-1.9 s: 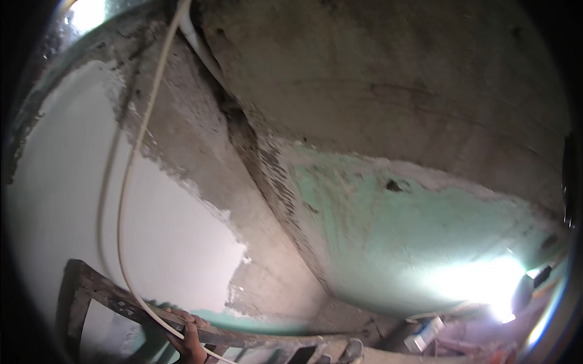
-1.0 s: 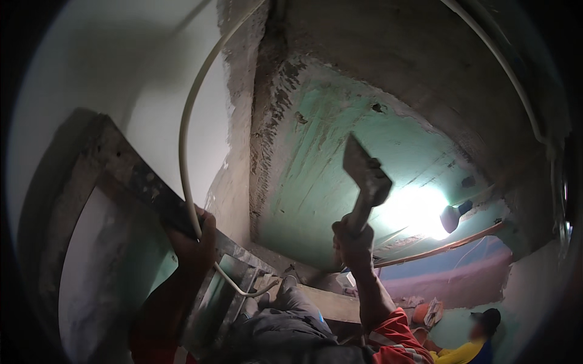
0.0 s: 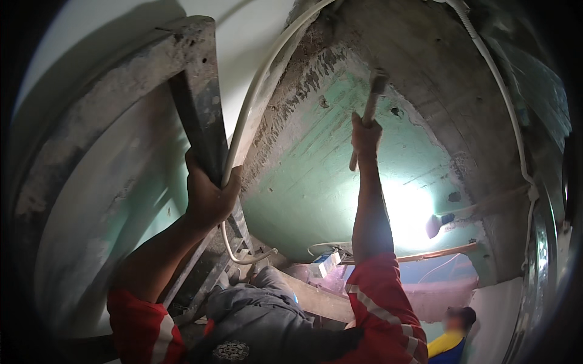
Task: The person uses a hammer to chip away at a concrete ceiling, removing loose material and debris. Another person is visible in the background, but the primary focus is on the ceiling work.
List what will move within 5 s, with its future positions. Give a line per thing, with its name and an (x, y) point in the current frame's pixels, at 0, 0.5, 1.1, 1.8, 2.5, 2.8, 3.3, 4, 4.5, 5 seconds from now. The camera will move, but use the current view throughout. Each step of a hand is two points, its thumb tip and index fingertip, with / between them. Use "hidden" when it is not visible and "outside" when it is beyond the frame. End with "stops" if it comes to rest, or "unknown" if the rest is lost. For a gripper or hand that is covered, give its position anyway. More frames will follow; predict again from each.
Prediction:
wooden-handled chipping hammer: (371, 107) (375, 98) (381, 107) (426, 101) (401, 93) (423, 90) (426, 91) (394, 91) (444, 101) (443, 90)
right hand: (356, 115)/(358, 128) (368, 109)/(371, 117) (368, 116)/(374, 126) (390, 85)/(390, 101) (372, 95)/(375, 108) (386, 74)/(386, 89) (387, 77)/(388, 90) (379, 98)/(384, 106) (399, 83)/(400, 98) (404, 74)/(405, 85)

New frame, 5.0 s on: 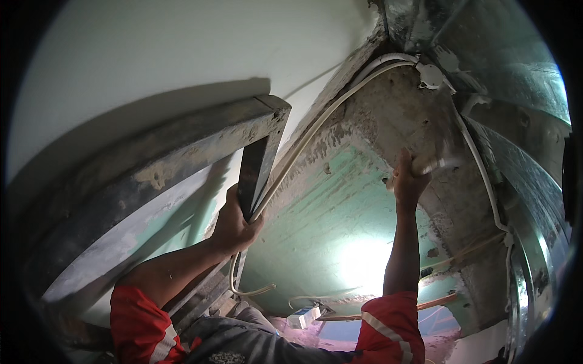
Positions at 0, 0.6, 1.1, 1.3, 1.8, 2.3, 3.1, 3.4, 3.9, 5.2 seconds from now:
wooden-handled chipping hammer: (428, 167) (412, 179) (406, 169) (382, 152) (385, 153) (385, 148) (360, 155) (369, 162) (375, 160) (374, 163)
right hand: (400, 154)/(399, 163) (389, 156)/(389, 163) (382, 154)/(385, 162) (373, 154)/(374, 164) (372, 155)/(373, 166) (369, 147)/(371, 158) (352, 161)/(356, 168) (354, 164)/(355, 173) (364, 162)/(365, 173) (362, 158)/(364, 166)

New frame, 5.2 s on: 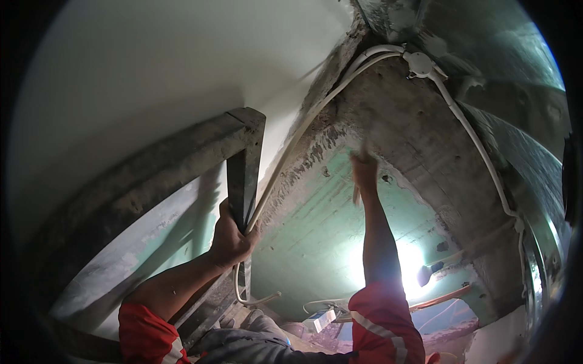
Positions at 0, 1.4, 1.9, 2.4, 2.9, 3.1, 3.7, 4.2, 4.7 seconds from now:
wooden-handled chipping hammer: (363, 155) (389, 168) (361, 173) (355, 174) (359, 177) (365, 178) (410, 172) (394, 159) (388, 155)
right hand: (350, 151)/(353, 159) (368, 166)/(367, 177) (350, 180)/(353, 186) (348, 183)/(352, 190) (352, 185)/(355, 193) (352, 184)/(356, 191) (388, 157)/(388, 165) (375, 147)/(375, 159) (367, 143)/(365, 154)

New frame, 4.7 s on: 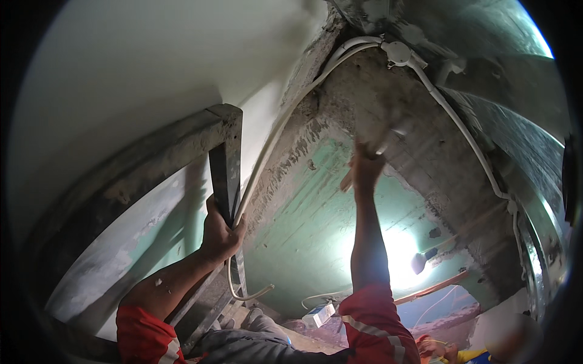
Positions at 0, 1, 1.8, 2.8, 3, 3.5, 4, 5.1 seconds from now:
wooden-handled chipping hammer: (378, 149) (351, 172) (414, 188) (356, 166) (421, 196) (422, 180) (416, 169) (296, 334)
right hand: (356, 138)/(356, 149) (335, 177)/(338, 189) (392, 169)/(383, 179) (341, 169)/(345, 178) (385, 155)/(382, 157) (386, 146)/(385, 148) (379, 139)/(374, 149) (289, 338)/(294, 342)

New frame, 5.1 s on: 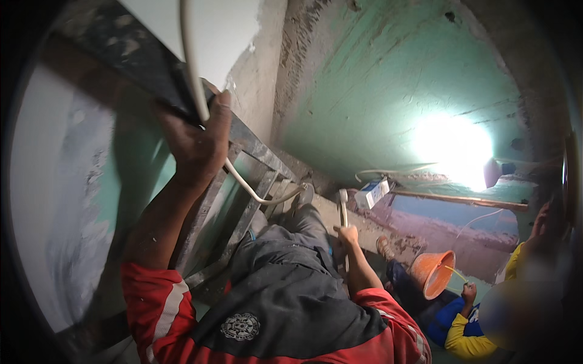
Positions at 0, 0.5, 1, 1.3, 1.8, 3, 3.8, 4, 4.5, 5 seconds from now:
wooden-handled chipping hammer: (344, 221) (344, 259) (340, 238) (352, 238) (343, 215) (366, 204) (365, 213) (365, 214) (363, 209) (362, 210)
left hand: (215, 98)/(184, 79) (224, 94)/(195, 68) (213, 94)/(188, 78) (204, 97)/(180, 81) (192, 105)/(177, 82) (224, 92)/(191, 74) (224, 91)/(195, 75) (226, 91)/(211, 82) (225, 92)/(209, 84) (223, 93)/(197, 80)
right hand: (337, 226)/(342, 230) (325, 263)/(323, 267) (332, 245)/(335, 249) (342, 244)/(344, 249) (342, 229)/(345, 234) (363, 218)/(368, 222) (361, 229)/(368, 230) (365, 229)/(370, 228) (366, 224)/(368, 224) (364, 222)/(366, 223)

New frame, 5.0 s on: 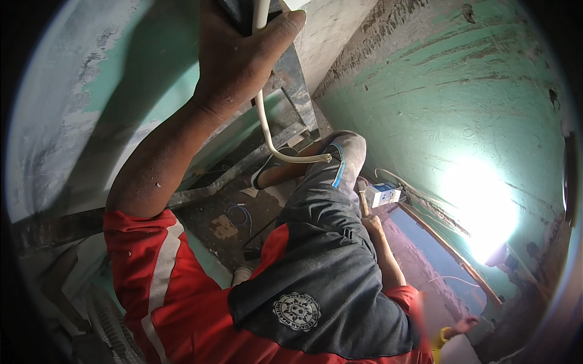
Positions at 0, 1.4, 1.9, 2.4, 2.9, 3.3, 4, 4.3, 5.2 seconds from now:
wooden-handled chipping hammer: (365, 207) (363, 208) (350, 205) (344, 184) (337, 186) (393, 165) (550, 121) hidden (536, 81)
left hand: (291, 13)/outside (277, 16)/outside (279, 17)/outside (272, 18)/outside (277, 25)/outside (275, 37)/outside (298, 55)/(289, 2) (294, 58)/(284, 8) (295, 54)/(285, 13)
right hand: (361, 221)/(362, 222) (349, 214)/(350, 221) (339, 208)/(338, 214) (333, 188)/(332, 192) (326, 191)/(326, 196) (382, 171)/(381, 172) (542, 70)/(534, 73) unknown

